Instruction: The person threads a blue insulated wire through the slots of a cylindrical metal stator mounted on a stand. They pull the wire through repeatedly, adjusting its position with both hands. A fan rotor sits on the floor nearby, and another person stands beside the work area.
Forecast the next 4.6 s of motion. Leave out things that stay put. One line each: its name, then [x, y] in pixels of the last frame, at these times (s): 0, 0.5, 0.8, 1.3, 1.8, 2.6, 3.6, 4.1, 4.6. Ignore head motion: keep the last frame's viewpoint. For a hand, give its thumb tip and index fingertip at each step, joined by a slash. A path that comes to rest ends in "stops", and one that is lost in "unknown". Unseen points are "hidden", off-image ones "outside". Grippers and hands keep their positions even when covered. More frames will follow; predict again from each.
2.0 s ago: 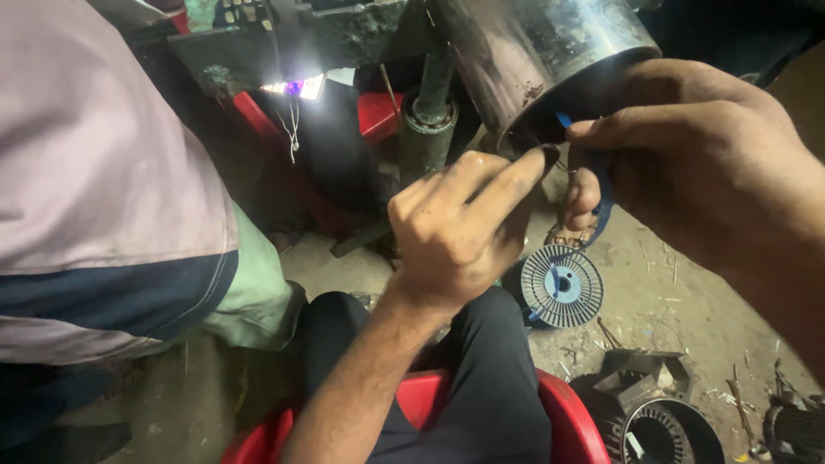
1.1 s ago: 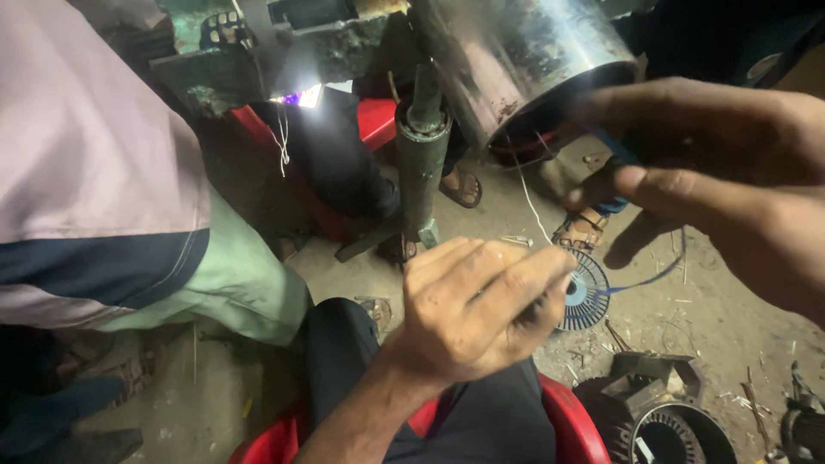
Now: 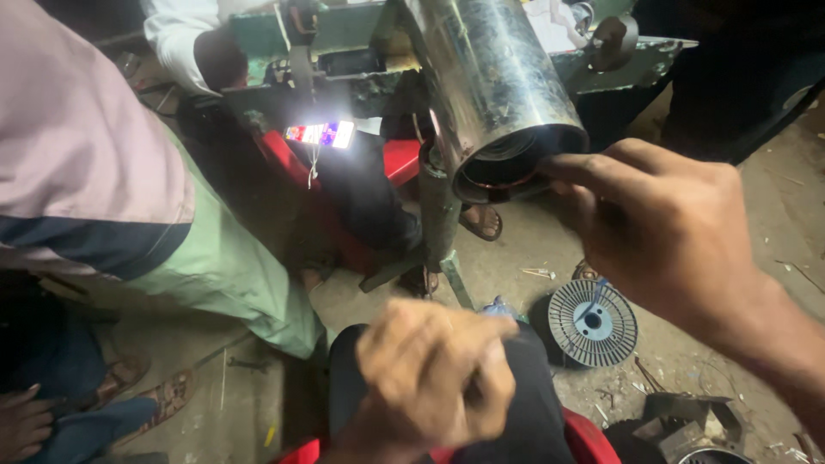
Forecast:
blue plastic binding strip: [601, 286] [591, 294] [588, 295] [583, 296] [578, 298] hidden hidden hidden hidden
thin white wire loop: [519, 237] [517, 224] [493, 234] [499, 207] [496, 230] [482, 277] [488, 258] [482, 257] [483, 235]
left hand: [493, 338]/[499, 315] [481, 234]/[496, 166] [465, 238]/[483, 177] [457, 234]/[478, 169] [483, 222]/[486, 166] [462, 247]/[476, 216] [478, 242]/[484, 183] [477, 234]/[475, 175] [466, 234]/[467, 166]
right hand: [564, 189]/[550, 160] [559, 191]/[565, 158] [563, 192]/[550, 162] [548, 191]/[553, 157] [547, 198]/[530, 160] [548, 205]/[545, 171] [541, 165]/[539, 159] [533, 170]/[531, 161] [515, 165]/[533, 155]

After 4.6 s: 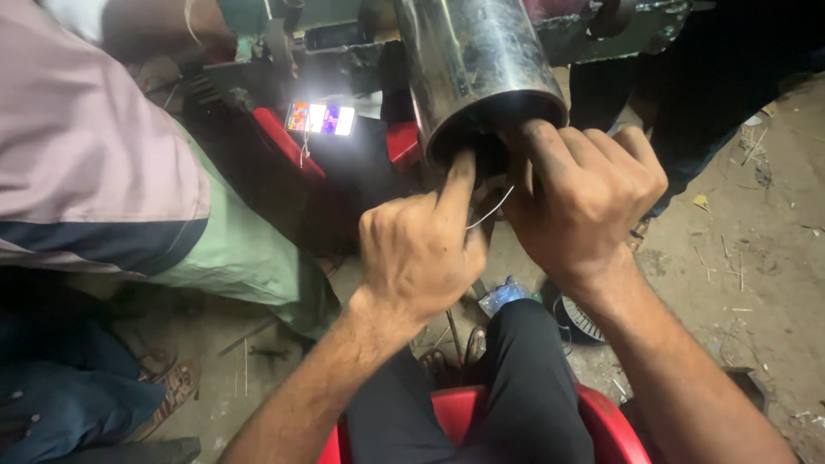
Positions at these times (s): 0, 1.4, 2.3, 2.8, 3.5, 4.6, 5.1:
blue plastic binding strip: hidden hidden [561, 162] [535, 174] [516, 195] [555, 226] [548, 215]
thin white wire loop: [486, 215] [519, 197] [512, 202] [521, 236] [530, 287] [576, 370] [557, 385]
left hand: [469, 215]/[466, 147] [505, 178]/[511, 140] [506, 177]/[509, 157] [506, 200]/[506, 184] [525, 248]/[523, 230] [583, 323]/[583, 314] [572, 335]/[569, 318]
right hand: [514, 143]/[532, 132] [553, 177]/[532, 139] [555, 186]/[561, 128] [554, 190]/[548, 152] [518, 182]/[531, 135] [545, 162]/[550, 145] [557, 234]/[564, 215]

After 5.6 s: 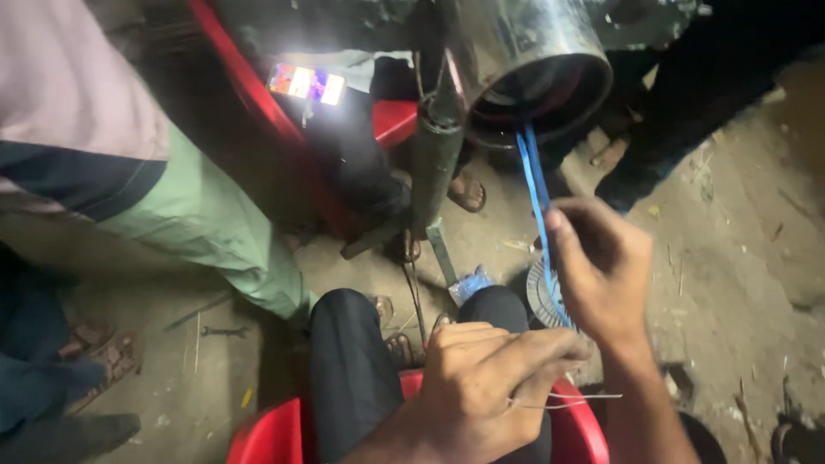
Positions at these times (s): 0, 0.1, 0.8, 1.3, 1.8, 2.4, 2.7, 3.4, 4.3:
blue plastic binding strip: [541, 213] [538, 216] [518, 184] [526, 178] [533, 177] [535, 162] stops
thin white wire loop: [557, 402] [555, 407] [514, 212] [510, 204] [499, 236] [558, 319] [559, 337] [557, 263] [533, 254]
left hand: [568, 360]/[577, 340] [567, 359]/[568, 339] [507, 175]/[509, 158] [507, 198]/[516, 181] [501, 266]/[480, 190] [478, 305]/[509, 277] [491, 315]/[520, 301] [501, 251]/[514, 227] [505, 207]/[512, 191]
right hand: [552, 219]/[546, 218] [540, 224]/[537, 222] [555, 227]/[574, 195] [541, 238]/[547, 209] [595, 209]/[582, 209] [689, 223]/[729, 167] [525, 361]/[542, 293] [580, 281]/[582, 263] [575, 284]/[562, 266]

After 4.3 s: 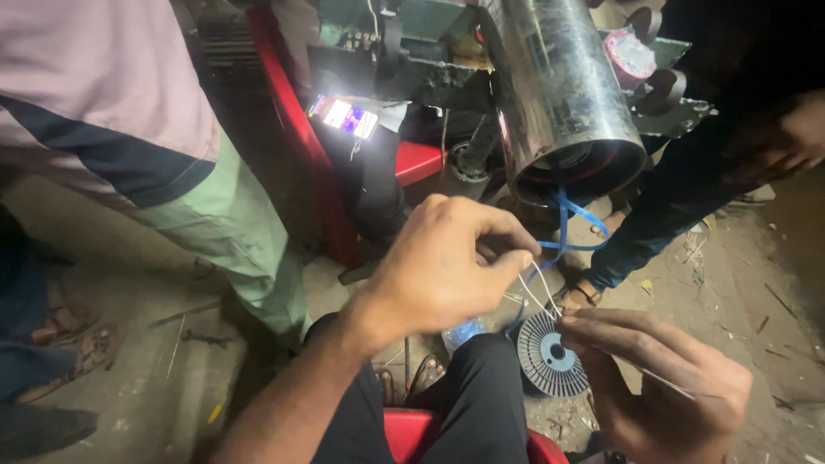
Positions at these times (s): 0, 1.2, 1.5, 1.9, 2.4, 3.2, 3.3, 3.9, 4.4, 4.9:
blue plastic binding strip: [566, 222] [566, 222] [566, 222] [566, 222] [566, 222] [566, 222] [566, 222] [602, 255] [595, 245] [579, 239]
thin white wire loop: [548, 303] [614, 220] [613, 219] [584, 227] [575, 223] [575, 231] [568, 240] [551, 218] stops
left hand: [529, 257]/[535, 243] [522, 221]/[519, 196] [520, 220]/[514, 200] [521, 223]/[519, 194] [522, 229]/[519, 201] [514, 235]/[546, 205] [505, 234]/[543, 205] [576, 271]/[594, 226] [547, 285]/[531, 277] [589, 285]/[595, 284]
right hand: [581, 337]/[573, 319] [595, 216]/[602, 204] [577, 214]/[579, 201] [553, 217]/[575, 194] [569, 217]/[570, 195] [599, 259]/[615, 237] [615, 244]/[611, 240] [629, 267]/[644, 244] [656, 236]/[685, 234] [645, 202]/[657, 209]

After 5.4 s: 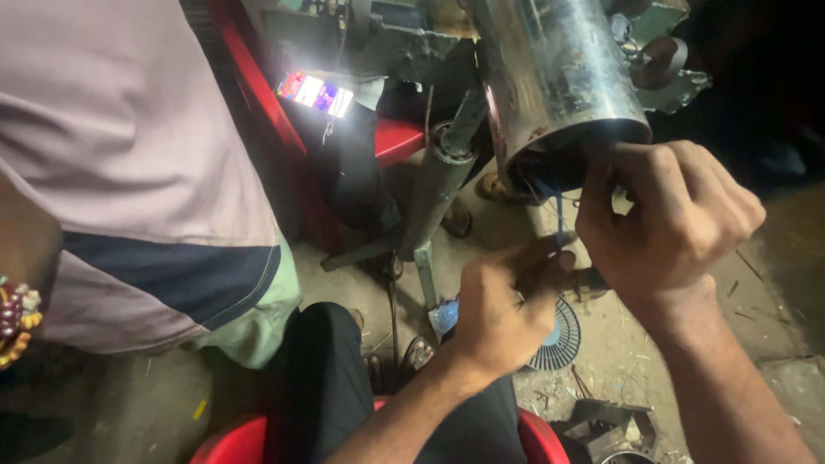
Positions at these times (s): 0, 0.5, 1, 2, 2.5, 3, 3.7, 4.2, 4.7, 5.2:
blue plastic binding strip: [559, 217] [559, 202] [556, 219] [557, 202] [552, 219] [543, 232] [543, 228] [546, 236] [554, 235] [559, 237]
thin white wire loop: [536, 196] [536, 196] [536, 196] [536, 196] [536, 196] [562, 227] [567, 221] [569, 219] [567, 223] [559, 211]
left hand: [563, 265]/[570, 249] [557, 262]/[568, 237] [564, 268]/[563, 251] [547, 158]/[576, 132] [487, 166]/[479, 135] [535, 229]/[537, 214] [541, 223]/[548, 206] [539, 225]/[543, 218] [546, 223]/[551, 209] [539, 229]/[543, 211]
right hand: [607, 148]/[614, 159] [611, 159]/[602, 141] [620, 196]/[608, 164] [628, 185]/[636, 179] [618, 175]/[635, 179] [611, 183]/[621, 169] [623, 192]/[601, 175] [606, 230]/[612, 211] [626, 238]/[639, 219] [621, 235]/[639, 218]

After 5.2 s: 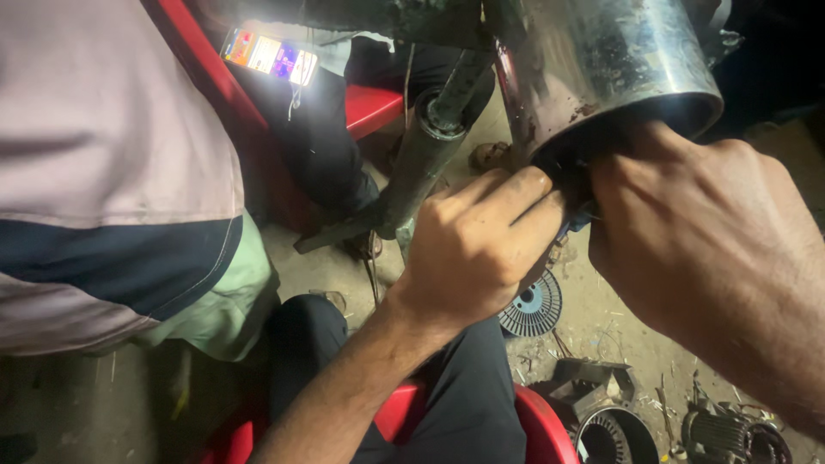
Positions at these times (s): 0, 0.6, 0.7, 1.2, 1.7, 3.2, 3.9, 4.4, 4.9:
blue plastic binding strip: [570, 222] [571, 218] [572, 218] [571, 200] [581, 194] [573, 171] [567, 178] [596, 200] [586, 198]
thin white wire loop: [578, 194] [565, 177] [564, 174] [561, 207] [574, 306] [540, 232] [539, 195] [559, 196] [572, 215]
left hand: [547, 212]/[551, 191] [548, 215]/[538, 212] [549, 218]/[537, 216] [587, 268]/[567, 262] [582, 421]/[615, 371] [570, 303]/[588, 269] [566, 265]/[582, 250] [541, 207]/[570, 180] [546, 208]/[556, 199]
right hand: [630, 213]/[648, 192] [634, 219]/[658, 210] [626, 209]/[653, 198] [633, 189]/[641, 181] [626, 164]/[646, 192] [684, 183]/[778, 118] [676, 178]/[753, 113] [675, 204]/[676, 164] [632, 223]/[623, 175]

